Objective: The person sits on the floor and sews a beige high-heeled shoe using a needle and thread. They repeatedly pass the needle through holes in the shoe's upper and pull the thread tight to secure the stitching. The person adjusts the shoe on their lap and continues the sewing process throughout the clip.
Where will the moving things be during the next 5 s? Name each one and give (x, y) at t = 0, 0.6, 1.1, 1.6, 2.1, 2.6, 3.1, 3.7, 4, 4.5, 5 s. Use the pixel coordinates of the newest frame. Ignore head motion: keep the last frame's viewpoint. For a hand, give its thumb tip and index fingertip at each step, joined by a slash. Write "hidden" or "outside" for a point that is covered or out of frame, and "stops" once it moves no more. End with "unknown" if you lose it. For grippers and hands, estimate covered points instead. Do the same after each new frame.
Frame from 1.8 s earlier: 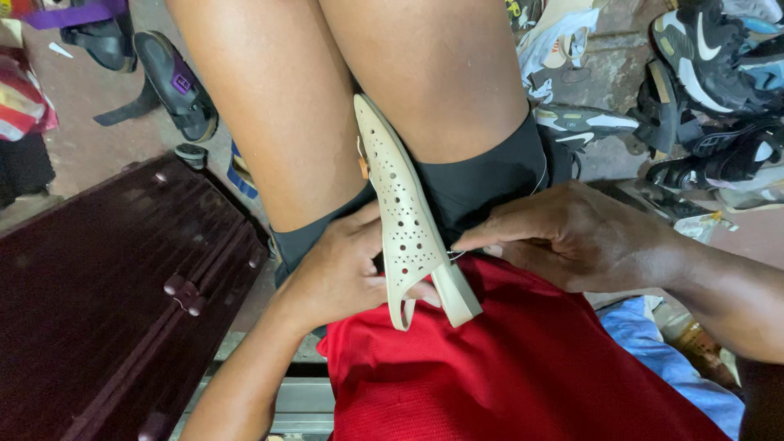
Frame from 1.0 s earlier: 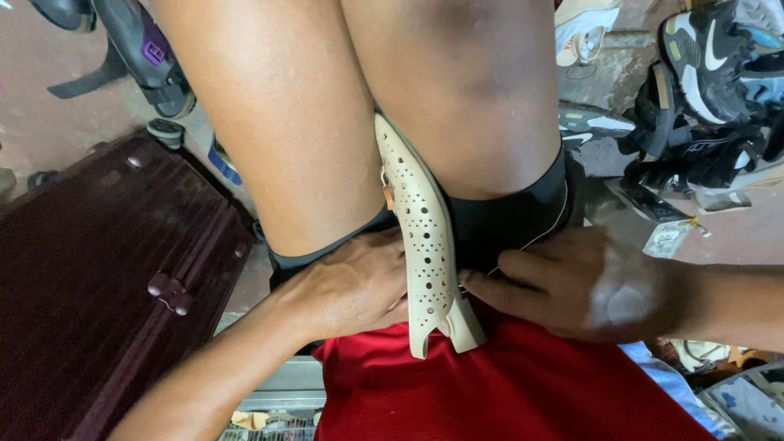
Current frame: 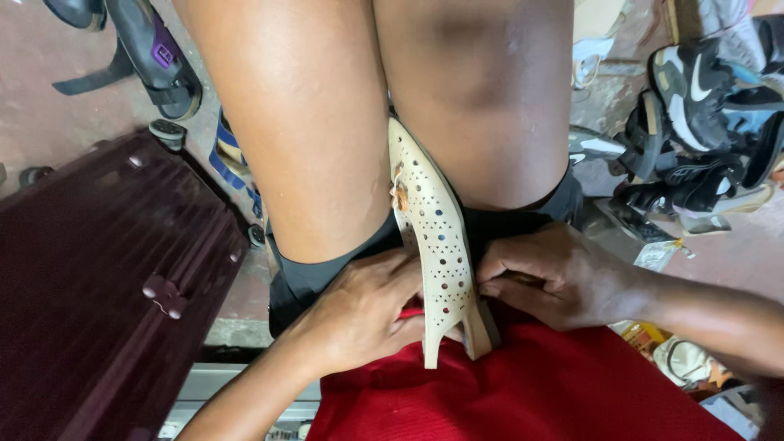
beige perforated slingback shoe: (439, 243) (458, 245) (437, 245) (424, 238) (421, 238) (430, 243) (422, 243) (410, 228) (409, 215) (406, 224) (412, 225)
sewing needle awl: (490, 274) (512, 251) (480, 266) (463, 283) (471, 277) (479, 271) (486, 266) (516, 262) hidden hidden hidden
white thread: hidden hidden (410, 279) hidden hidden hidden (493, 261) (508, 271) (494, 284) (469, 306) (541, 223)
left hand: (434, 325)/(445, 273) (449, 296)/(439, 283) (387, 275)/(411, 262) (406, 296)/(419, 274) (404, 298)/(417, 286) (413, 295)/(426, 288) (408, 294)/(424, 282) (508, 321)/(497, 284) (462, 287)/(474, 263) (482, 328)/(496, 228) (491, 333)/(492, 212)
right hand: (489, 292)/(486, 285) (515, 254)/(507, 251) (492, 268)/(481, 267) (474, 288)/(468, 275) (477, 287)/(486, 280) (481, 283)/(499, 278) (488, 284)/(554, 257) (519, 278)/(569, 262) (499, 366)/(479, 284) (499, 295)/(505, 299) (703, 111)/(714, 88)

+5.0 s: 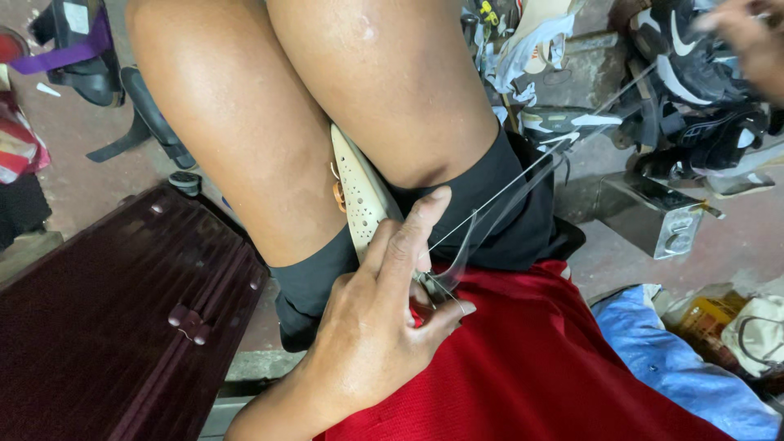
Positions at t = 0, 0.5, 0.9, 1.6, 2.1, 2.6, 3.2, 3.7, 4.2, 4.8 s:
beige perforated slingback shoe: (366, 211) (374, 234) (366, 210) (395, 238) (385, 235) (391, 242) (379, 240) (384, 246) (385, 240) (363, 222)
sewing needle awl: hidden hidden hidden hidden (475, 252) (478, 245) (543, 157) (511, 194) (513, 186) (441, 279)
white thread: (502, 192) (463, 316) (471, 256) (498, 225) (452, 268) (453, 276) (461, 269) (455, 273) (452, 254) (485, 218)
left hand: (469, 308)/(432, 183) (487, 334)/(442, 219) (403, 284)/(426, 225) (403, 238)/(414, 196) (355, 285)/(359, 253) (365, 295)/(351, 296) (366, 282)/(371, 262) (400, 291)/(337, 302) (383, 307)/(373, 277) (388, 311)/(391, 280)
right hand: (647, 53)/(651, 28) (467, 268)/(441, 213) (535, 238)/(539, 251) (633, 63)/(637, 63) (458, 311)/(448, 249) (468, 278)/(488, 267) (565, 196)/(555, 225) (527, 230)/(527, 257) (514, 208)/(511, 240) (491, 291)/(464, 272)

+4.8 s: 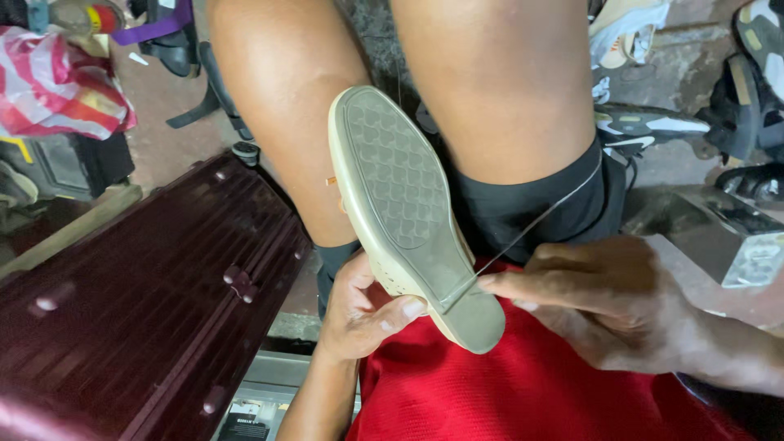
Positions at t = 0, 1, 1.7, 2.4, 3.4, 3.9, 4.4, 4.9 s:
beige perforated slingback shoe: (407, 214) (427, 233) (435, 241) (448, 236) (451, 223) (448, 220) (463, 216) (440, 221)
sewing needle awl: (478, 282) (476, 272) (465, 282) (466, 280) (502, 260) (503, 258) (509, 252) (481, 263)
white thread: (533, 227) (540, 205) (552, 206) (555, 206) (571, 190) (576, 180) (399, 291) (555, 195)
left hand: (421, 305)/(428, 275) (426, 304)/(445, 261) (435, 305)/(437, 263) (443, 294)/(448, 264) (428, 292)/(420, 259) (419, 291)/(408, 260) (349, 304)/(355, 304) (421, 273)/(435, 256)
right hand: (528, 301)/(503, 279) (526, 274)/(486, 257) (508, 294)/(476, 274) (484, 288)/(484, 280) (516, 265)/(505, 257) (515, 262)/(505, 257) (522, 258)/(506, 249) (500, 268)/(484, 258)

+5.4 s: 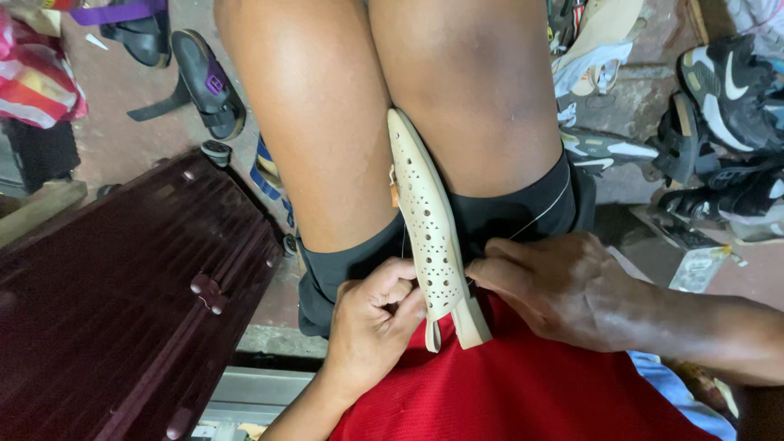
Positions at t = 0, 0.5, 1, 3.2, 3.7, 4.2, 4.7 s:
beige perforated slingback shoe: (430, 233) (436, 240) (437, 241) (420, 175) (433, 239) (425, 233) (426, 234)
sewing needle awl: (469, 281) (487, 272) (504, 265) hidden (536, 257) (480, 273) (482, 268)
white thread: (541, 214) (552, 207) (496, 274) hidden (499, 240) (388, 280) (357, 259)
left hand: (425, 292)/(427, 274) (422, 292)/(432, 282) (421, 285)/(430, 273) (524, 306)/(496, 192) (384, 269)/(383, 234) (364, 282)/(342, 320) (314, 268)/(306, 244)
right hand: (492, 283)/(481, 266) (490, 287)/(508, 276) (502, 275)/(557, 255) (588, 216)/(585, 181) (588, 262)/(547, 221) (458, 320)/(459, 230) (472, 332)/(469, 219)

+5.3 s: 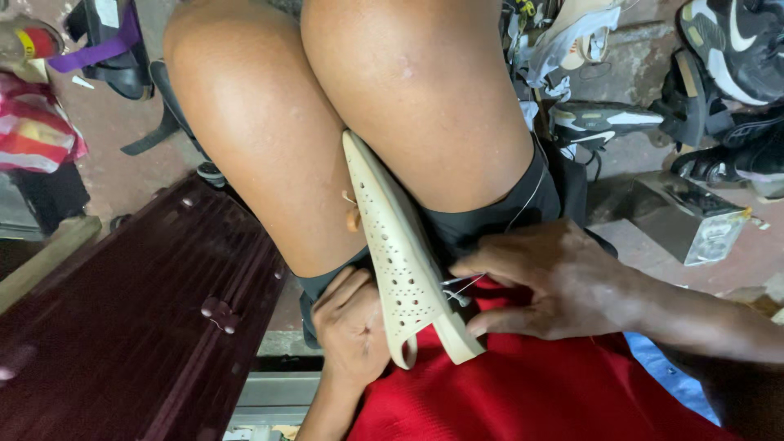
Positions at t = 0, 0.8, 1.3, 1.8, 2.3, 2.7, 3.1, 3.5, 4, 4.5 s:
beige perforated slingback shoe: (402, 255) (407, 250) (411, 255) (406, 249) (396, 252) (398, 257) (399, 252) (400, 252) (411, 251) (418, 247)
sewing needle awl: (459, 282) (572, 192) (525, 205) (488, 256) (451, 307) (438, 298) (437, 292) (441, 288) (459, 275) (460, 284)
white thread: (468, 285) (478, 280) (475, 285) (470, 268) (452, 314) (541, 212) (542, 208) (542, 206) (536, 198) (543, 199)
left hand: (392, 289)/(375, 307) (414, 301)/(399, 298) (404, 310)/(367, 324) (434, 295)/(422, 260) (392, 310)/(394, 255) (401, 316)/(400, 271) (406, 312)/(403, 275) (415, 308)/(411, 276) (417, 301)/(417, 263) (430, 316)/(430, 270)
right hand: (476, 329)/(459, 251) (588, 215)/(581, 245) (516, 234)/(531, 260) (542, 239)/(506, 258) (501, 309)/(464, 295) (489, 302)/(446, 291) (493, 298)/(445, 284) (498, 293)/(448, 278) (502, 281)/(461, 264) (504, 288)/(464, 270)

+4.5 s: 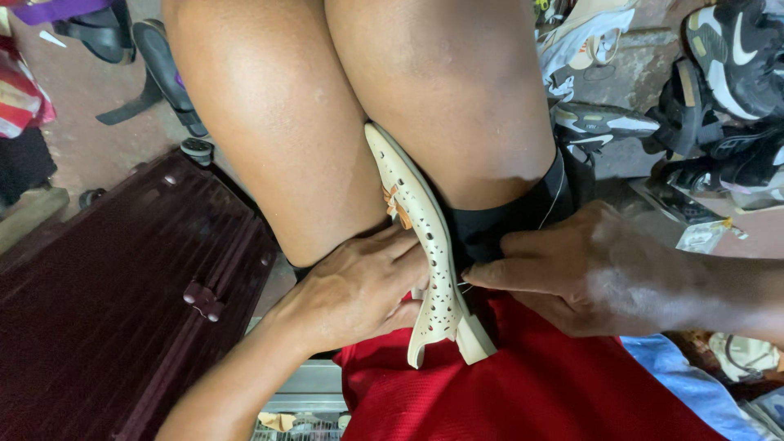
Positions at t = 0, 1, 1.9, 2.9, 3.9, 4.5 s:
beige perforated slingback shoe: (429, 245) (439, 242) (443, 232) (419, 242) (435, 248) (404, 222)
sewing needle awl: (463, 283) hidden (494, 266) (462, 284) (502, 254) (527, 262)
white thread: (554, 202) hidden hidden (553, 208) (497, 257) (518, 261)
left hand: (431, 314)/(435, 267) (435, 316)/(438, 265) (425, 299)/(414, 277) (409, 295)/(418, 275) (425, 293)/(433, 282) (507, 310)/(509, 283)
right hand: (508, 289)/(469, 270) (474, 295)/(479, 284) (510, 273)/(495, 264) (499, 284)/(477, 274) (493, 271)/(565, 250) (537, 280)/(590, 263)

